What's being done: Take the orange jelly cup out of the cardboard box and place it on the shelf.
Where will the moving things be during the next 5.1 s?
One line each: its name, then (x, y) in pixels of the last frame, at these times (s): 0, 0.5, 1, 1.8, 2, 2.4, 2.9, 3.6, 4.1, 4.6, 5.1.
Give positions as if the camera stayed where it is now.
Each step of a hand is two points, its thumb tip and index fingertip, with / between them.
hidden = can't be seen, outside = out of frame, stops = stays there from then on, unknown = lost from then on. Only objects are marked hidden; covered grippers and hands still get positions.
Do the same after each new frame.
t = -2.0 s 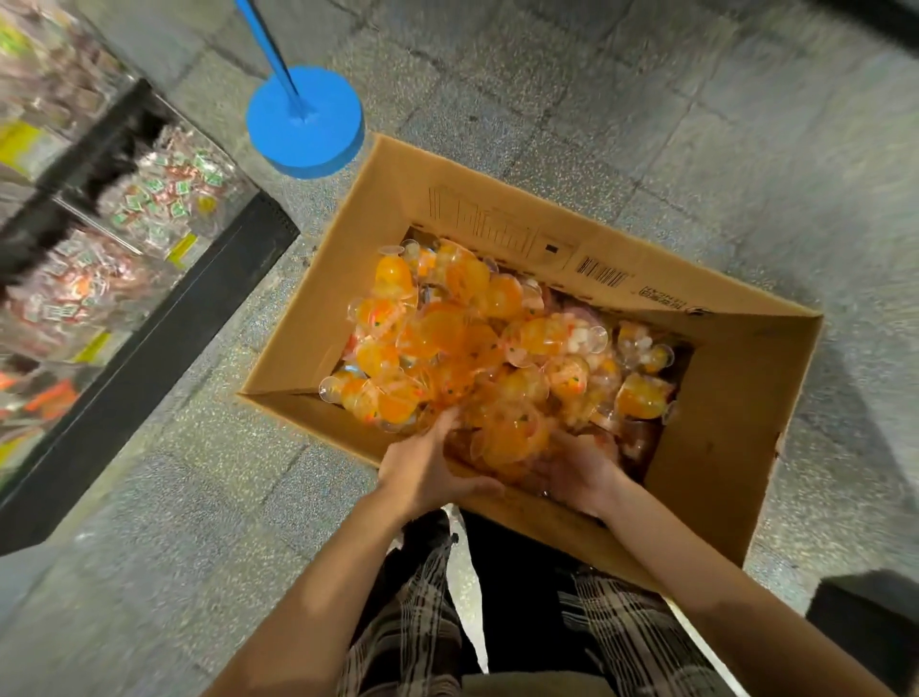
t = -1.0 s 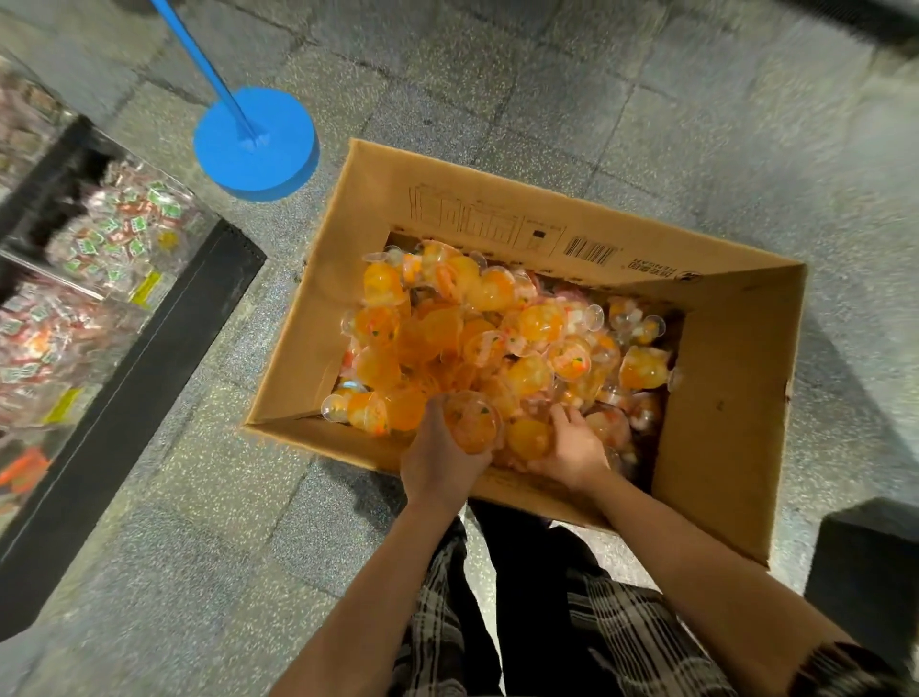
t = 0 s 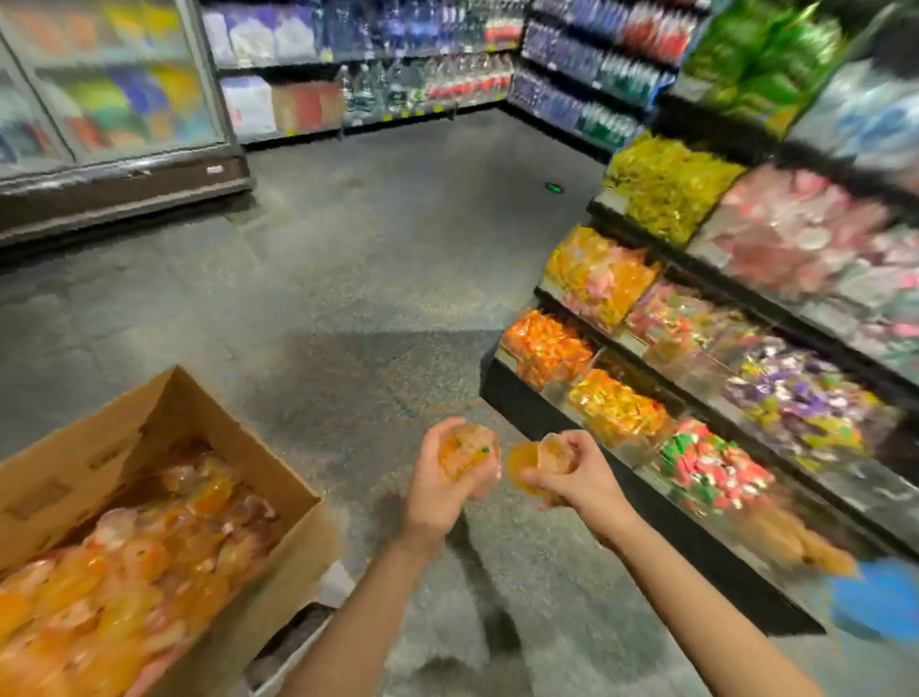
orange jelly cup: (468, 453) (831, 554) (912, 543) (835, 532) (812, 541) (802, 530) (809, 524) (854, 571) (851, 591) (839, 589) (880, 581)
orange jelly cup: (540, 463) (880, 602) outside (858, 575) (832, 578) (809, 570) stops
left hand: (485, 473)/(466, 432) (872, 594)/(823, 537) outside/(908, 527) (846, 539)/(836, 521) (821, 541)/(808, 531) (816, 536)/(806, 524) (823, 529)/(810, 515) (866, 580)/(845, 556) (832, 545)/(815, 533) (821, 541)/(808, 528) (834, 554)/(830, 549)
right hand: (520, 483)/(547, 452) outside/(901, 589) outside (867, 565)/(858, 567) (835, 572)/(835, 574) (809, 562)/(805, 562) (819, 565)/(827, 574) (842, 583)/(850, 557) (852, 604)/(856, 582) (841, 601)/(843, 588) (887, 575)/(880, 575)

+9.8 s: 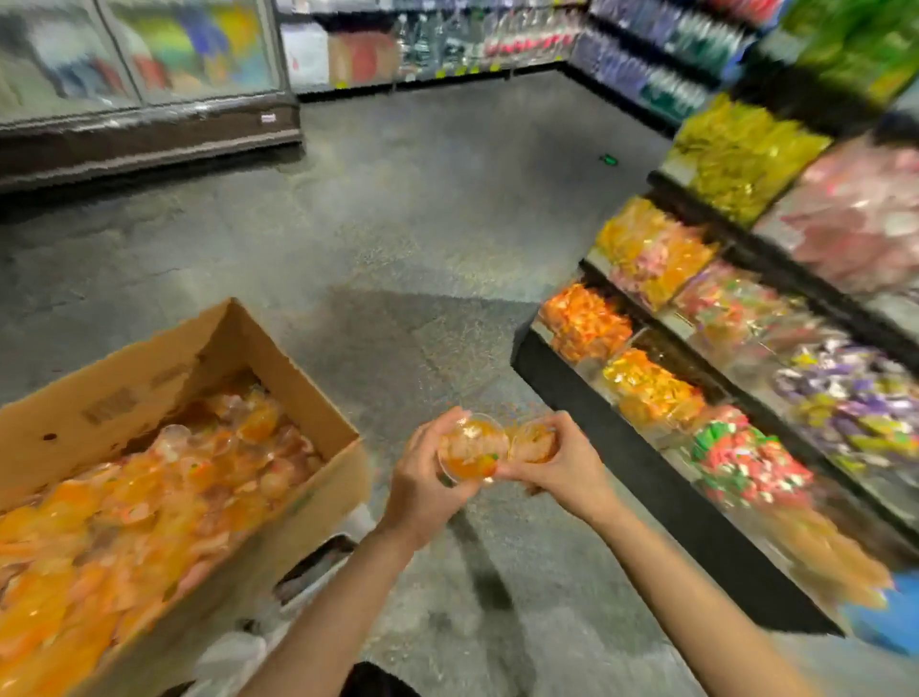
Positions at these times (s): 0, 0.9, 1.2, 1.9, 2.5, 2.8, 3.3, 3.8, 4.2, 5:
orange jelly cup: (471, 448) outside outside (831, 514) (809, 525) (806, 527) (831, 535) (854, 551) (881, 562) (832, 568)
orange jelly cup: (530, 443) outside outside (831, 553) (788, 545) (788, 544) (782, 542) (795, 550) stops
left hand: (487, 476)/(467, 406) outside outside (838, 541)/(824, 502) (809, 550)/(800, 513) (804, 553)/(799, 514) (836, 558)/(818, 523) (857, 577)/(838, 537) (888, 588)/(876, 549) (820, 567)/(828, 547)
right hand: (490, 473)/(530, 438) outside outside (824, 537)/(822, 547) (784, 532)/(792, 546) (788, 534)/(791, 544) (792, 538)/(796, 542) (812, 554)/(807, 554) (867, 562)/(857, 557) (823, 561)/(815, 565)

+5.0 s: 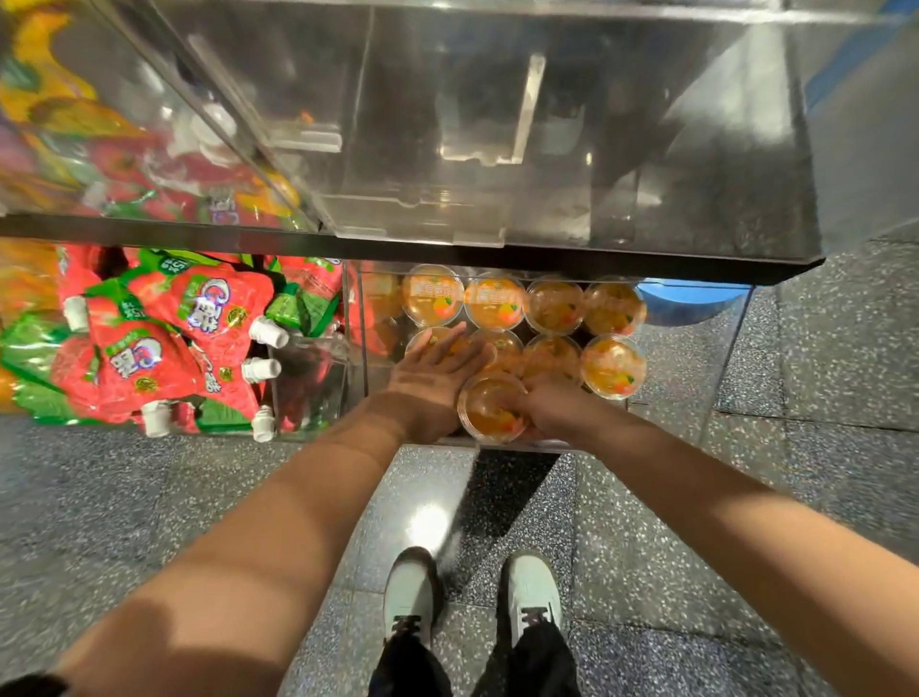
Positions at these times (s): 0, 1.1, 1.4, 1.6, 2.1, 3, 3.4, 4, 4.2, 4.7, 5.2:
orange jelly cup: (495, 407) (546, 400) (554, 423) (542, 405) (544, 422) (516, 423) stops
orange jelly cup: (429, 348) hidden hidden (433, 374) (427, 362) (420, 380) (440, 331) (446, 339) (442, 344) (434, 359) (428, 372)
left hand: (486, 412)/(492, 340) (438, 361)/(436, 359) (427, 341)/(432, 338) (431, 337)/(425, 332) (422, 319)/(409, 316) (470, 330)/(483, 287) (406, 341)/(427, 302) (447, 335)/(447, 304) (339, 322)/(353, 287) (406, 294)/(418, 248) (412, 292)/(420, 253)
right hand: (486, 393)/(489, 398) (549, 379)/(539, 387) (544, 392)/(555, 415) (558, 390)/(553, 392) (537, 391)/(557, 405) (448, 327)/(441, 311) (447, 311)/(441, 321) (451, 367)/(444, 308) (444, 358)/(449, 316) (434, 363)/(435, 349) (452, 383)/(438, 378)

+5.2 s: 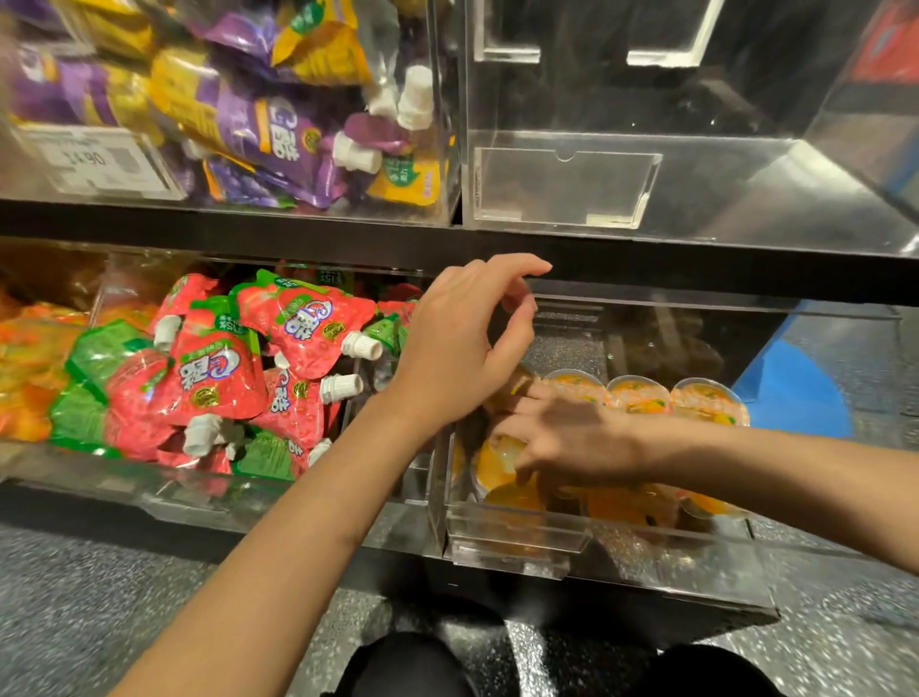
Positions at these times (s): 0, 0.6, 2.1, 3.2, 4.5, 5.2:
orange jelly cup: (709, 500) (709, 500) (709, 500) hidden hidden (736, 486)
orange jelly cup: (657, 460) (657, 460) (657, 460) hidden (683, 493) (670, 490)
orange jelly cup: (625, 510) (625, 510) (535, 357) (539, 362) (547, 366) (555, 376)
orange jelly cup: (503, 463) (501, 440) hidden hidden hidden hidden
orange jelly cup: hidden hidden (579, 451) (590, 485) stops
left hand: (528, 298)/(541, 259) (523, 296)/(537, 260) (563, 399)/(488, 282) (576, 396)/(474, 276) (583, 399)/(479, 275) (588, 417)/(503, 289)
right hand: (534, 474)/(516, 467) (470, 466)/(476, 425) (571, 462)/(576, 419) (546, 464)/(552, 435) (673, 519)/(645, 467) (693, 481)/(685, 418)

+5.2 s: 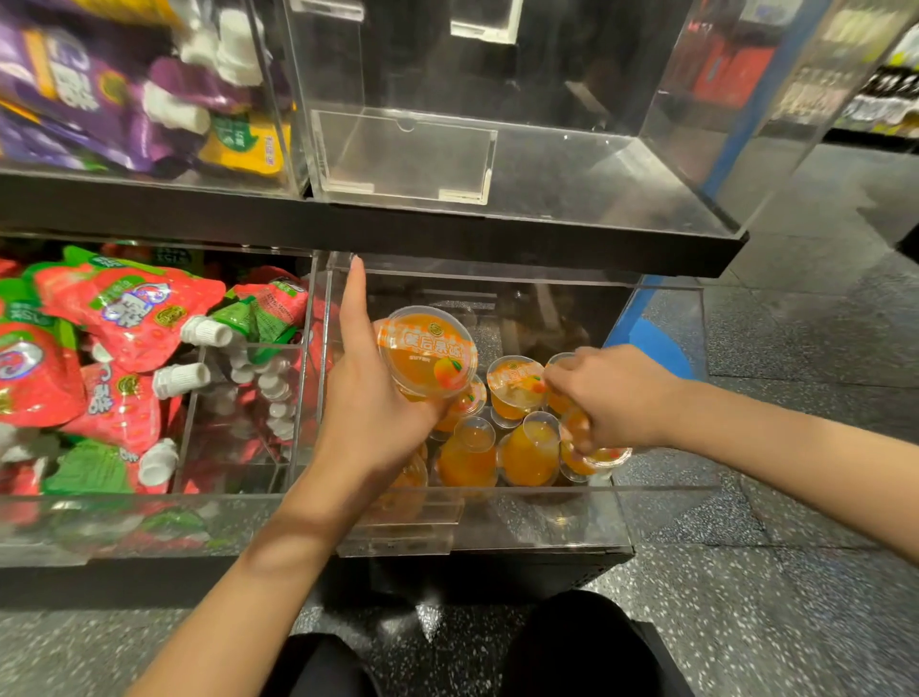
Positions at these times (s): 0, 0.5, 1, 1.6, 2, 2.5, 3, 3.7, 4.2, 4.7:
orange jelly cup: (590, 443) (599, 390) (590, 402) (576, 456) (571, 451) (572, 454) (572, 454) (572, 454) (572, 454) hidden
orange jelly cup: (427, 354) (440, 366) (447, 376) (445, 371) (438, 371) (425, 354) (430, 361) (516, 417) (462, 480) (465, 451)
orange jelly cup: (467, 456) (467, 456) (467, 456) (467, 456) (467, 456) (450, 453) (454, 439) stops
left hand: (460, 392)/(369, 267) (489, 397)/(350, 255) (485, 419)/(369, 264) (488, 404)/(358, 256) (481, 399)/(348, 261) (471, 398)/(349, 266) (478, 399)/(372, 261) (417, 409)/(426, 347) (377, 454)/(381, 482) (401, 402)/(413, 365)
right hand: (561, 444)/(554, 388) (603, 432)/(582, 367) (589, 441)/(585, 364) (573, 456)/(559, 424) (579, 410)/(547, 386) (467, 466)/(469, 480) (604, 445)/(609, 463) (529, 431)/(537, 426) (478, 469)/(478, 470) (511, 423)/(516, 440)

